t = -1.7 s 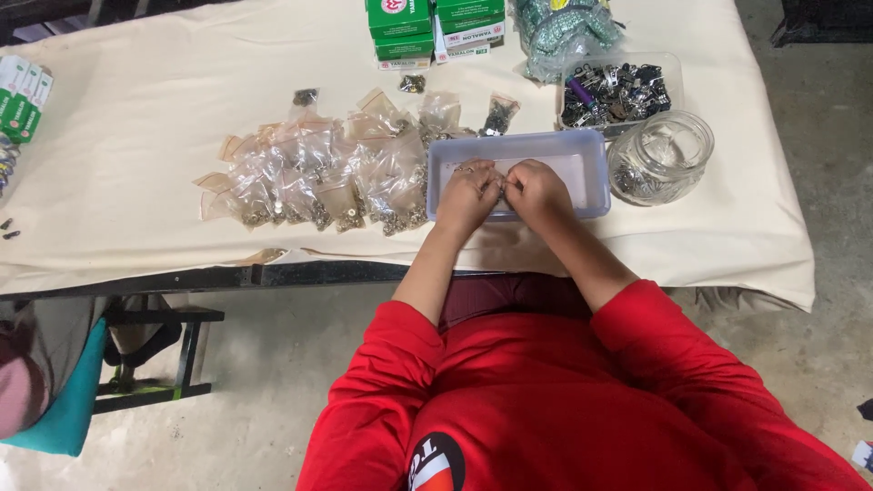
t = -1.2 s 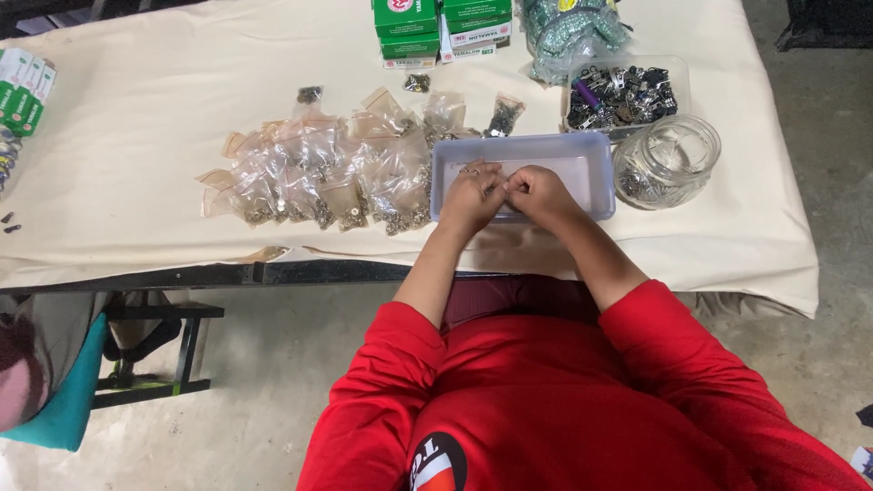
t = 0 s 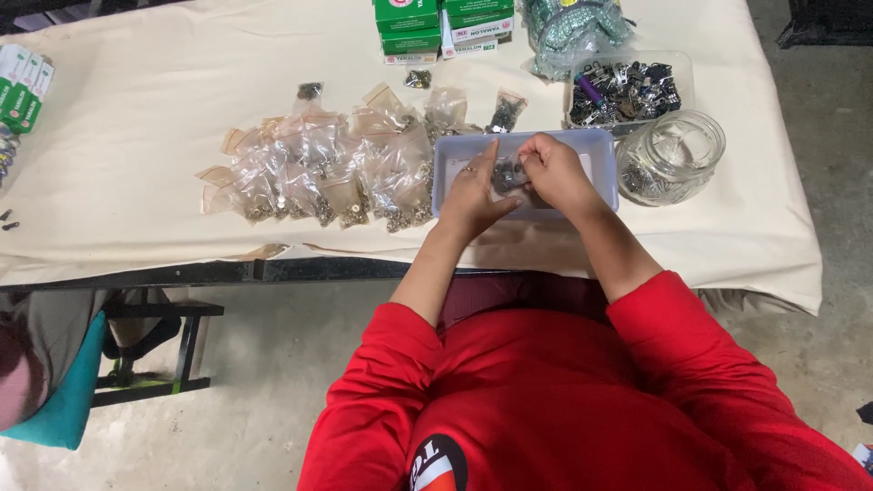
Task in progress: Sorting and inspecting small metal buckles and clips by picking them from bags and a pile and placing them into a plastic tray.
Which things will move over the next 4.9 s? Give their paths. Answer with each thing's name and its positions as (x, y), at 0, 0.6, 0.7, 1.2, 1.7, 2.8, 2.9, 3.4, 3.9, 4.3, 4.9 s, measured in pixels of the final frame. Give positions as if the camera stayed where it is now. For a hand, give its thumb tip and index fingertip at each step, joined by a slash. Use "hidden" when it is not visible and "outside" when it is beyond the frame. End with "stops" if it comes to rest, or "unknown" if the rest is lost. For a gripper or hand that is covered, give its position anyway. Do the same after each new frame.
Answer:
small clear zip bag for dark fasteners: (509, 173) (521, 173) (523, 171) (521, 180) (515, 174) (529, 172) (528, 170) (525, 163) (507, 173) (517, 176) (514, 170)
bunch of dark metal fasteners: (505, 176) (510, 177) (514, 176) (511, 176) (508, 175) (526, 178) (528, 174) (527, 175) (532, 178) (527, 182) (524, 180)
left hand: (518, 204)/(495, 141) (508, 193)/(509, 161) (509, 192)/(511, 163) (508, 183)/(507, 171) (499, 184)/(503, 167) (518, 177)/(527, 159) (519, 185)/(524, 155) (512, 166)/(513, 156) (505, 183)/(501, 168) (505, 182)/(504, 168) (499, 183)/(497, 170)

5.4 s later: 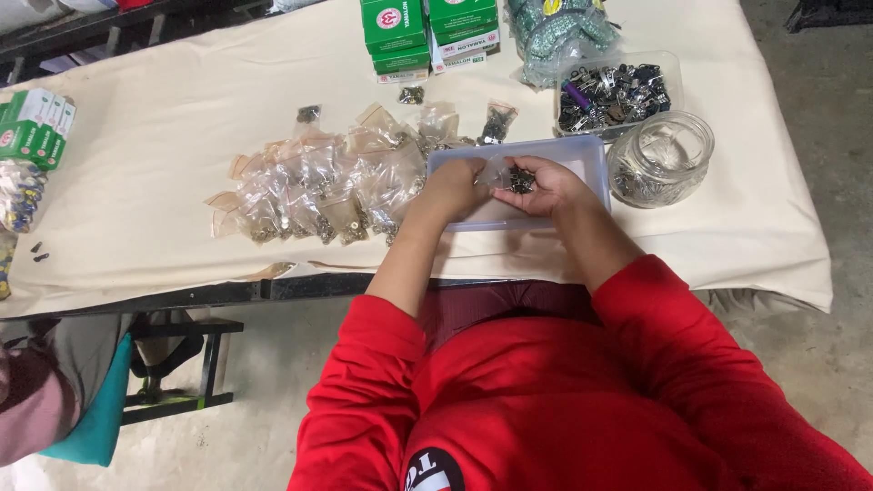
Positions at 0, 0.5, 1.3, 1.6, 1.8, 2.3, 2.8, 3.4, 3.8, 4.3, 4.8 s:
small clear zip bag for dark fasteners: (494, 173) (474, 180) (486, 185) (488, 188) (485, 187) stops
bunch of dark metal fasteners: (521, 180) (523, 181) hidden hidden hidden (509, 180) (503, 186) (523, 174) (522, 171) (521, 167) (529, 174)
left hand: (489, 192)/(485, 177) (492, 194)/(487, 174) (481, 201)/(480, 160) (479, 201)/(479, 163) (501, 209)/(480, 163) (493, 204)/(482, 168) (495, 202)/(479, 175) (487, 199)/(475, 164) stops
right hand: (514, 161)/(506, 162) (513, 161)/(507, 158) (494, 176)/(501, 182) (496, 182)/(499, 186) (494, 178)/(494, 182) (487, 163)/(487, 159) (480, 167)/(477, 160) (507, 158)/(498, 155) (482, 178)/(481, 167) (511, 154)/(505, 149) (513, 161)/(502, 149)

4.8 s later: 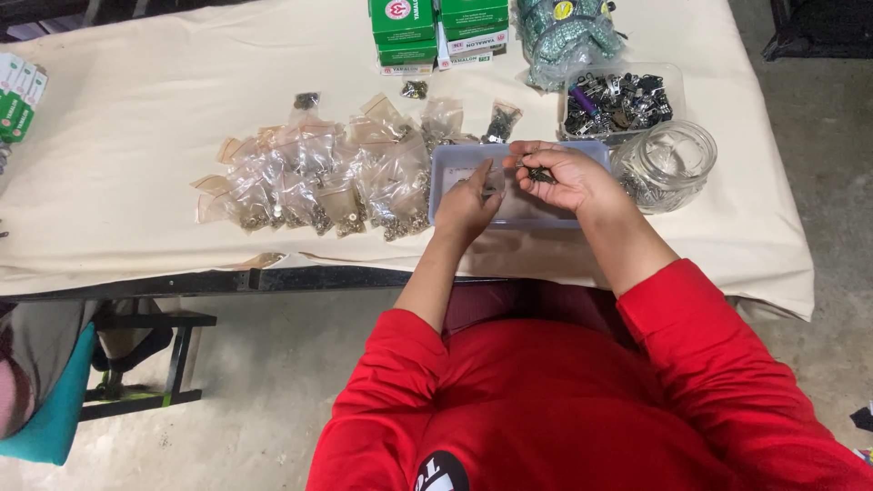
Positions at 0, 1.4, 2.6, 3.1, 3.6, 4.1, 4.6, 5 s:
bunch of dark metal fasteners: (540, 175) hidden (531, 173) (529, 177) (527, 181) (535, 172) (525, 180) (490, 184)
right hand: (525, 161)/(514, 149) (501, 178)/(495, 168) (523, 150)/(511, 148) (497, 159)/(490, 161) (505, 153)/(500, 156) (530, 150)/(521, 142) (508, 161)/(501, 160) (493, 165)/(494, 167)

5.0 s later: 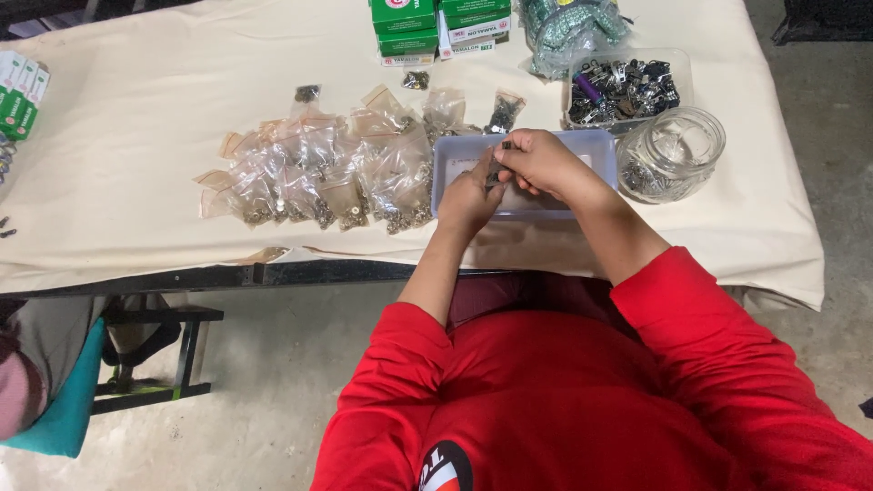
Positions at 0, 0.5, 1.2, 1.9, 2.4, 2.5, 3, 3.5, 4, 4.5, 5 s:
left hand: (503, 188)/(489, 150) (503, 190)/(490, 156) (499, 192)/(486, 150) (500, 190)/(485, 152) (502, 189)/(487, 150) (501, 190)/(487, 151) (503, 191)/(487, 152) (506, 191)/(487, 151) (505, 190)/(479, 144) (511, 194)/(477, 140) (502, 191)/(474, 137)
right hand: (497, 156)/(498, 158) (493, 152)/(491, 153) (527, 194)/(531, 194) (500, 163)/(494, 156) (537, 157)/(531, 136) (533, 153)/(525, 136) (504, 160)/(500, 151) (516, 159)/(500, 145) (503, 163)/(497, 157) (504, 167)/(503, 161) (506, 153)/(510, 152)

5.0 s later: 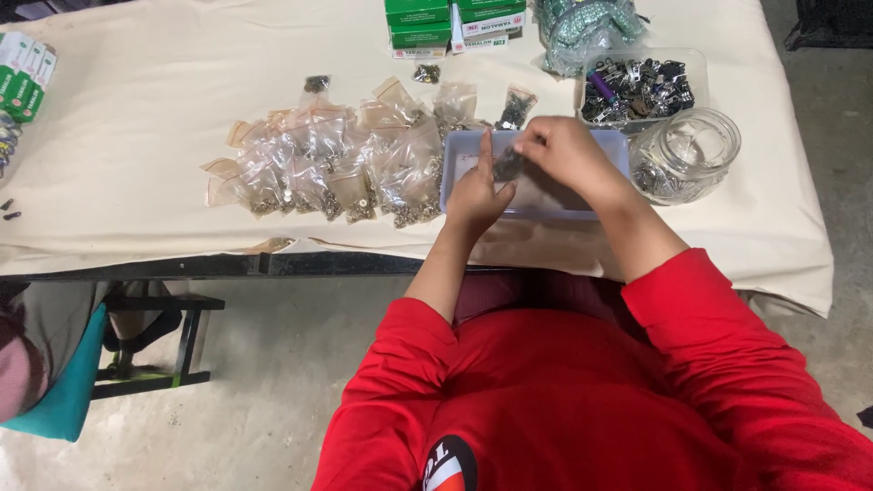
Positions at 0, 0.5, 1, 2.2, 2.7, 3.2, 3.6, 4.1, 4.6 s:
small clear zip bag for dark fasteners: (510, 162) (547, 110) (556, 108) stops
bunch of dark metal fasteners: (507, 166) (545, 117) (554, 112) stops
small clear zip bag for silver fasteners: hidden hidden hidden hidden hidden (509, 171) (516, 171) (530, 164) (540, 164)
bunch of silver metal fasteners: hidden hidden hidden hidden hidden (495, 180) (505, 175) (535, 177) (547, 171)
left hand: (513, 188)/(486, 132) (507, 182)/(505, 156) (506, 180)/(505, 155) (421, 194)/(414, 192) (504, 174)/(492, 174) (516, 205)/(487, 138) (510, 187)/(508, 148) (529, 173)/(538, 139) (530, 168)/(538, 134)
right hand: (518, 149)/(522, 148) (558, 99)/(554, 105) (552, 124)/(550, 90) (526, 192)/(513, 177) (496, 169)/(490, 169) (533, 153)/(526, 149) (541, 156)/(531, 150) (539, 154)/(533, 159) (538, 148)/(529, 152)

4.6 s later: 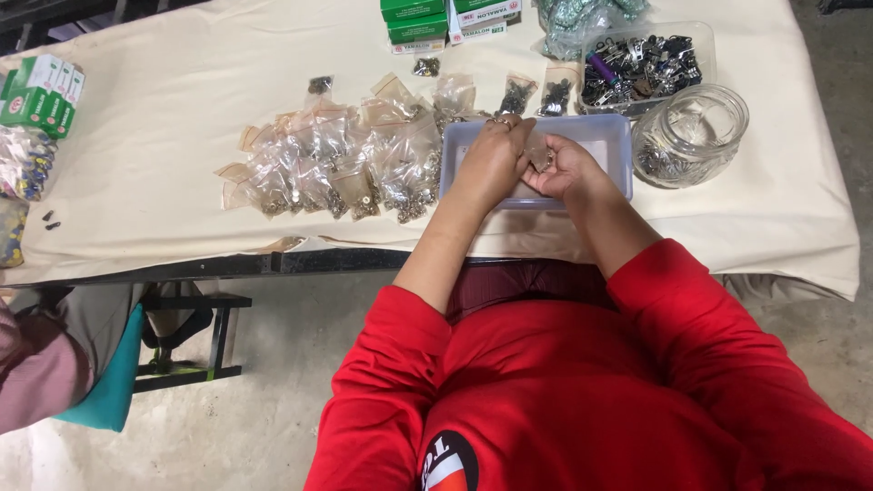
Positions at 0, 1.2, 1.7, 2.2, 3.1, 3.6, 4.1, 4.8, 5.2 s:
small clear zip bag for silver fasteners: (536, 151) (501, 162) (501, 161) (505, 165) (506, 162) (508, 160) (490, 159) (433, 134) (432, 139)
bunch of silver metal fasteners: (547, 158) (549, 150) (539, 172) (553, 168) (545, 145) (534, 143) (548, 136) hidden hidden
left hand: (526, 155)/(533, 121) (527, 175)/(508, 162) (517, 173)/(504, 160) (523, 184)/(515, 152) (523, 176)/(507, 150) (520, 175)/(507, 150) (504, 156)/(485, 134) (443, 130)/(417, 110) (446, 133)/(420, 113)
right hand: (540, 135)/(531, 140) (543, 116)/(539, 135) (499, 164)/(519, 169) (520, 165)/(528, 166) (534, 140)/(524, 132) (532, 144)/(520, 133) (530, 114)/(529, 118) (483, 199)/(477, 197) (476, 207)/(470, 207)

